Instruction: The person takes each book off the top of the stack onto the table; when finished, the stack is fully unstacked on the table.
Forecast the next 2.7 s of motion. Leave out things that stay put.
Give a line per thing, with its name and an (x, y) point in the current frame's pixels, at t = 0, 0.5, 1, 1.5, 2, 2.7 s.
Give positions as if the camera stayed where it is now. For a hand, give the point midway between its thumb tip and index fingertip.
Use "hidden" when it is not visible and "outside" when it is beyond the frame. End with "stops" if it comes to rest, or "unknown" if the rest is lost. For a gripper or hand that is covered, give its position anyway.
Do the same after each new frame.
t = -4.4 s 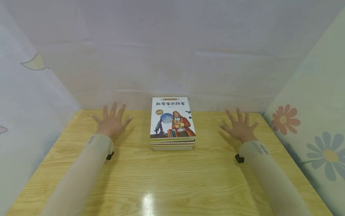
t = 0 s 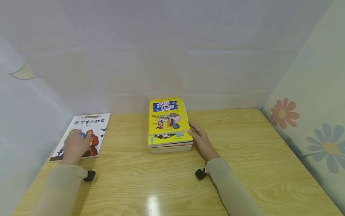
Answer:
small yellow cartoon book: (166, 115) (166, 115) (166, 115) (164, 115) (160, 117) (144, 109)
left hand: (80, 134) (130, 123) (149, 125) (146, 125) (140, 126) (124, 120)

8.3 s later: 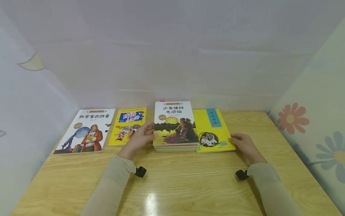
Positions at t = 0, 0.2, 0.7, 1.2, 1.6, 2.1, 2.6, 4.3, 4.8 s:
white book with sunset couple cover: (175, 122) (175, 122) (175, 122) (175, 122) (176, 123) (182, 126) (193, 130) (246, 126) (243, 129)
right hand: (225, 136) (224, 132) (200, 127) (188, 127) (190, 129) (198, 130) (210, 131) (262, 131) (260, 132)

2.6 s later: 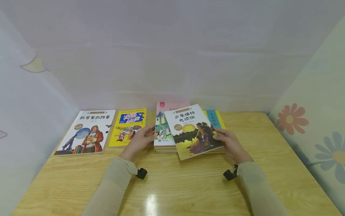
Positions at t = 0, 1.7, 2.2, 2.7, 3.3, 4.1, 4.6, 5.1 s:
white book with sunset couple cover: (193, 131) (245, 127) (243, 130) stops
pink book with crab cover: (164, 123) (164, 123) (164, 123) (164, 123) (173, 122) (171, 124) (170, 124) (159, 125)
left hand: (153, 130) (153, 130) (153, 129) (153, 129) (149, 128) (147, 128) (146, 127) (133, 129)
right hand: (210, 132) (262, 131) (260, 133) (258, 126) (208, 128) (188, 129) unknown

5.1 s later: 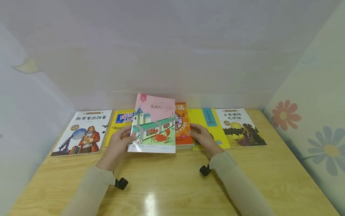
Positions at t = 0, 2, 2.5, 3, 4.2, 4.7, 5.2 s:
pink book with crab cover: (154, 123) hidden hidden (47, 195) stops
orange book with round picture: (183, 123) (183, 123) (183, 123) (183, 123) (183, 123) (171, 123) (171, 122)

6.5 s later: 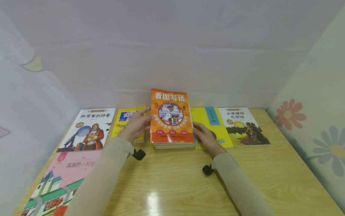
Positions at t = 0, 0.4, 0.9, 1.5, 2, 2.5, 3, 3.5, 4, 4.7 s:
orange book with round picture: (171, 116) (157, 118) (135, 156) (118, 183) (115, 180) (117, 186) stops
left hand: (148, 110) (130, 116) (108, 149) (92, 175) (93, 174) (94, 171) (113, 146) (144, 123) (153, 120) (152, 121)

